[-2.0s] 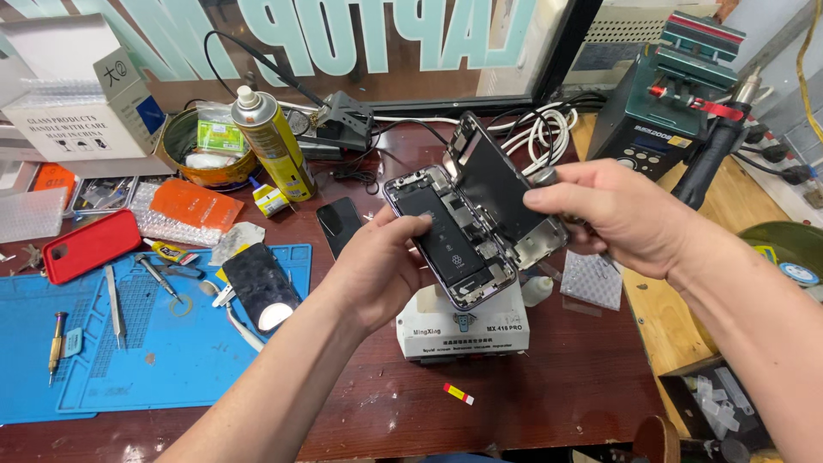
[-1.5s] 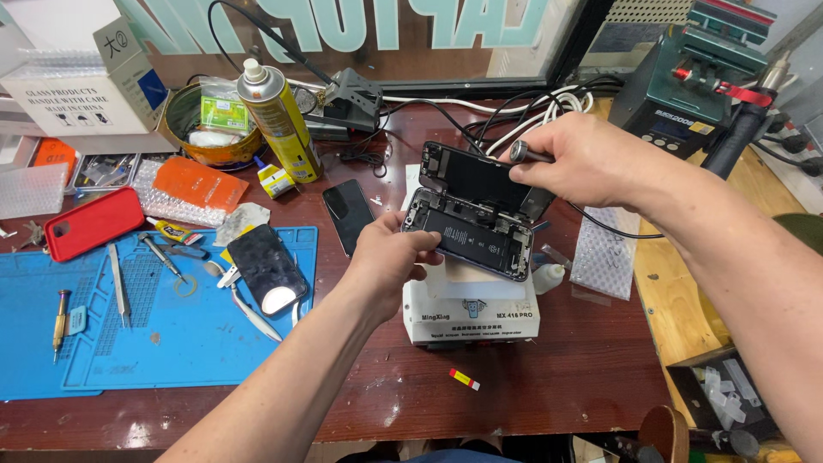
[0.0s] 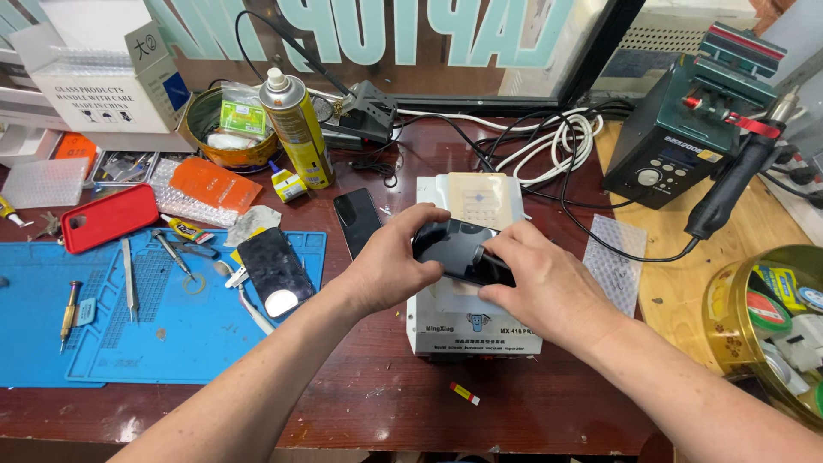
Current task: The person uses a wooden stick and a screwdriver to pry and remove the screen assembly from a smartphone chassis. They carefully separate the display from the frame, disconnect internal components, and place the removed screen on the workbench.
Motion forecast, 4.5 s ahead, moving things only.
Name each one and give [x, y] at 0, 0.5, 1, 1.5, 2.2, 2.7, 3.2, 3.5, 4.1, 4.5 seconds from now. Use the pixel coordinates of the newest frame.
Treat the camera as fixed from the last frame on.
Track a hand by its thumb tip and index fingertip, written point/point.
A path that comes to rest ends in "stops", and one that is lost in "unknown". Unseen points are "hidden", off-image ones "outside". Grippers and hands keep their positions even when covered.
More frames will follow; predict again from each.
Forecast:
purple smartphone with hinged black screen: [465, 252] [488, 241] [488, 241] [488, 241] [484, 254] [488, 250] [486, 249] stops
gold screwdriver with purple cap: [68, 315] [68, 315] [76, 291] [52, 196] [523, 195] [601, 240] [640, 214] [606, 210] [545, 213] [535, 216]
silver metal screwdriver: hidden [342, 227] [218, 292] [209, 289] stops
left hand: [437, 267]/[445, 215] [320, 230]/[325, 236] [84, 294]/[58, 300] [72, 215]/[68, 209] [414, 234]/[409, 161] [458, 280]/[477, 215] [488, 225]/[469, 216] [473, 184]/[470, 196] [454, 163]/[472, 188] [454, 161]/[475, 187]
right hand: [482, 295]/[484, 244] [330, 221]/[334, 215] [213, 299]/[219, 276] [86, 229]/[93, 204] [517, 197]/[527, 182] [588, 252]/[592, 235] [634, 207]/[713, 154] [593, 211]/[660, 169] [533, 218]/[579, 173] [522, 221]/[563, 175]

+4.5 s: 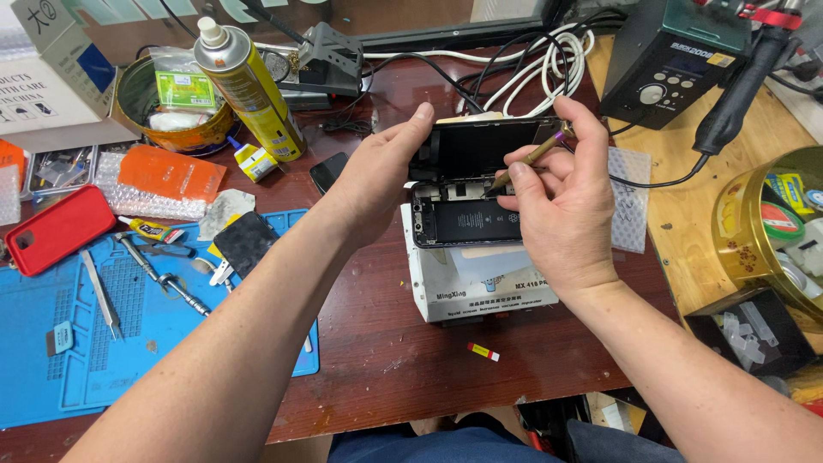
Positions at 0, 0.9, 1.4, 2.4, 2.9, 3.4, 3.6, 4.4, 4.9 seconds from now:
gold screwdriver with purple cap: [530, 158] [455, 156] [429, 159] [538, 125] [470, 109] [507, 57] [536, 61] [540, 76] [565, 112]
left hand: [425, 107]/[455, 135] [423, 114]/[451, 138] [425, 117]/[451, 141] [444, 218]/[446, 184] [440, 168]/[427, 147] [412, 124]/[408, 119] [422, 133]/[427, 125] [430, 197]/[427, 149] [432, 243]/[449, 182]
right hand: [514, 167]/[557, 104] [470, 179]/[495, 151] [490, 163]/[479, 148] [573, 124]/[567, 113] [516, 130]/[515, 123] [543, 104]/[541, 95] [570, 104]/[569, 97] [574, 117]/[580, 94] [581, 132]/[587, 108]

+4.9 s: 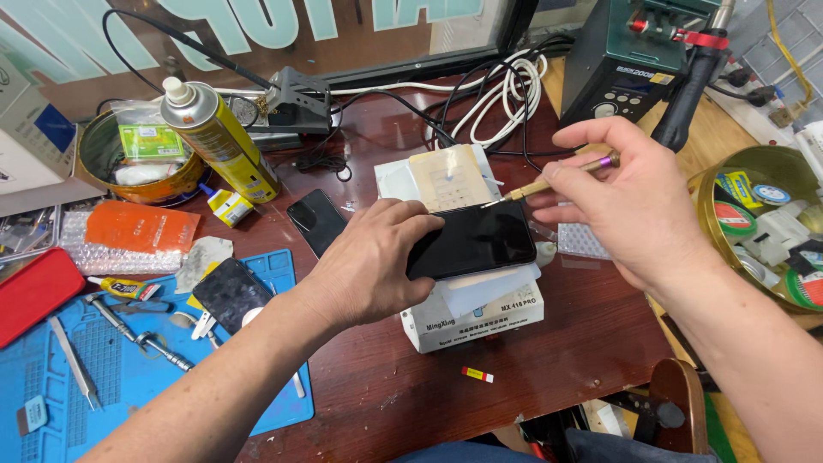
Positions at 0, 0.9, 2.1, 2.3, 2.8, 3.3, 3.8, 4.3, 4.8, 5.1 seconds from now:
purple smartphone with hinged black screen: [465, 243] [468, 239] [442, 243] [443, 243] [430, 249] [436, 248] [434, 248] [457, 234] stops
gold screwdriver with purple cap: [547, 184] [532, 224] [464, 216] [464, 216] [452, 219] [439, 222] [447, 212] [496, 140] [475, 141] [476, 178]
left hand: [422, 286]/[433, 223] [438, 285]/[435, 222] [399, 160]/[434, 187] [402, 160]/[432, 189] [407, 162]/[439, 184] [403, 161]/[437, 183] [405, 160]/[432, 183] [409, 162]/[423, 164] [413, 165]/[420, 167] [406, 159]/[410, 167]
right hand: [555, 169]/[558, 144] [536, 212]/[536, 197] [464, 214]/[458, 186] [466, 216]/[458, 187] [414, 216]/[433, 200] [438, 218]/[414, 201] [436, 224]/[427, 202] [515, 124]/[513, 89] [484, 127]/[485, 98] [477, 163]/[472, 137]

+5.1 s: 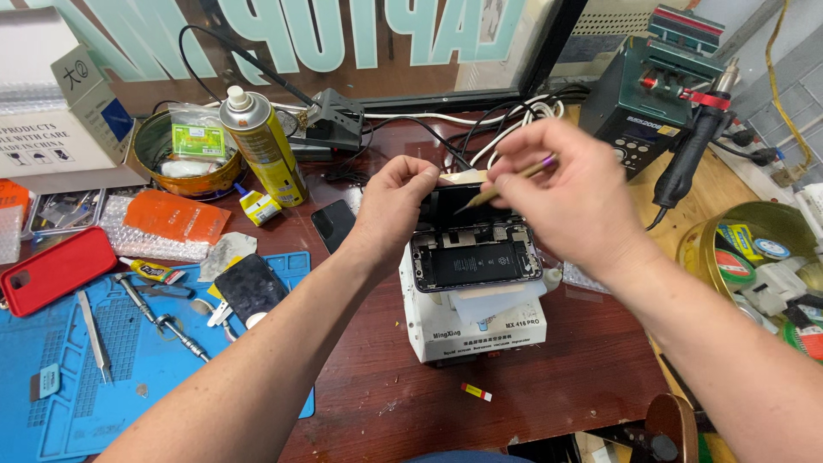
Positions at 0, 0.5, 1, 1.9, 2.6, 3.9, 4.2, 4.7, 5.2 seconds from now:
purple smartphone with hinged black screen: [472, 248] [462, 251] [464, 251] [455, 257] [457, 257] [478, 246] stops
gold screwdriver with purple cap: [502, 188] [488, 209] [486, 207] hidden hidden [540, 158] [513, 153] [501, 159] [517, 208]
right hand: [503, 175]/[500, 153] [470, 207]/[473, 194] [471, 204]/[471, 186] [455, 214]/[460, 195] [457, 213]/[455, 195] [548, 145]/[547, 127] [526, 138]/[523, 121] [510, 145]/[510, 130] [514, 209]/[509, 188]

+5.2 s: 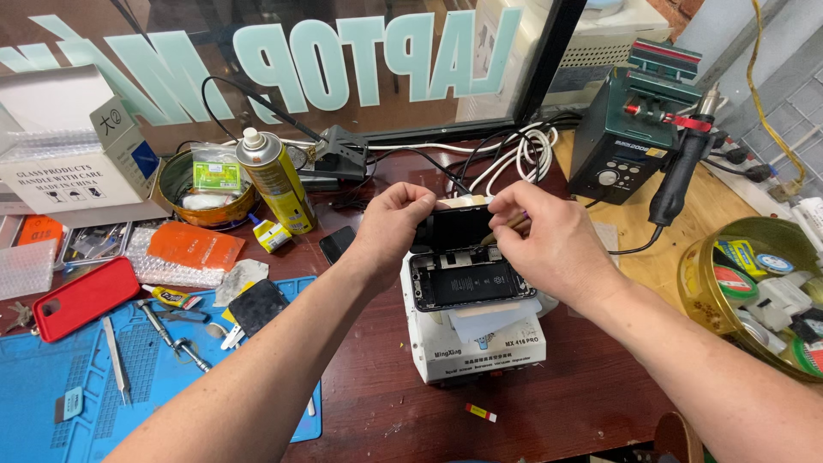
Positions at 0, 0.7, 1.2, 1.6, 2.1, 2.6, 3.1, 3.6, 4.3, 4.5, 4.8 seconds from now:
gold screwdriver with purple cap: [504, 228] [498, 235] [498, 234] [499, 235] hidden hidden hidden [509, 178] [494, 193] [506, 175] [483, 174]
right hand: [501, 228]/[496, 210] [498, 236]/[494, 217] [498, 233]/[495, 214] [497, 232]/[495, 213] [475, 233]/[472, 218] [474, 237]/[477, 225] [489, 237]/[486, 224] [518, 175]/[516, 151] [499, 183]/[499, 165] [513, 168]/[516, 150] [485, 173]/[493, 158]

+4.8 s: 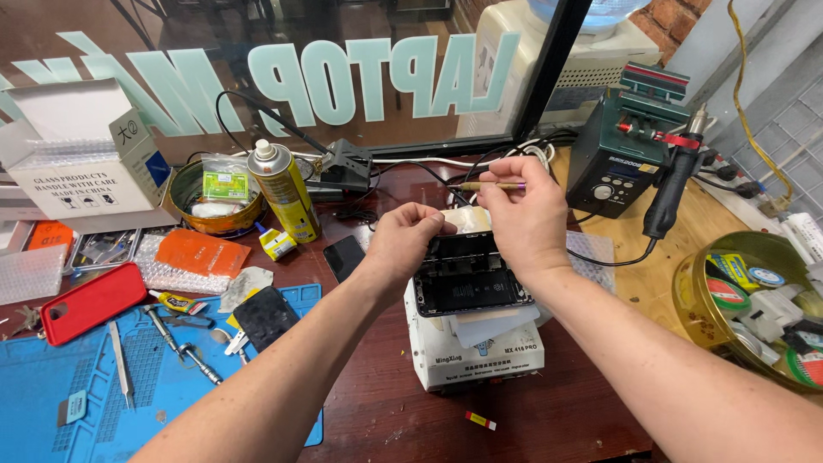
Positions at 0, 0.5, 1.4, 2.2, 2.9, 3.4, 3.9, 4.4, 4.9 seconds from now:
gold screwdriver with purple cap: [482, 185] [476, 185] [477, 185] [487, 170] [491, 253] [510, 273] [498, 261] hidden hidden
left hand: [440, 216]/[445, 223] [410, 210]/[408, 213] [425, 222]/[427, 220] [445, 216]/[455, 231] [434, 206]/[447, 231] stops
right hand: [484, 184]/[491, 170] [478, 185]/[484, 172] [479, 186]/[485, 172] [488, 168]/[494, 154] [496, 249]/[498, 232] [511, 275]/[510, 270] [495, 257]/[496, 241] [461, 258]/[466, 244] [469, 250]/[457, 244]

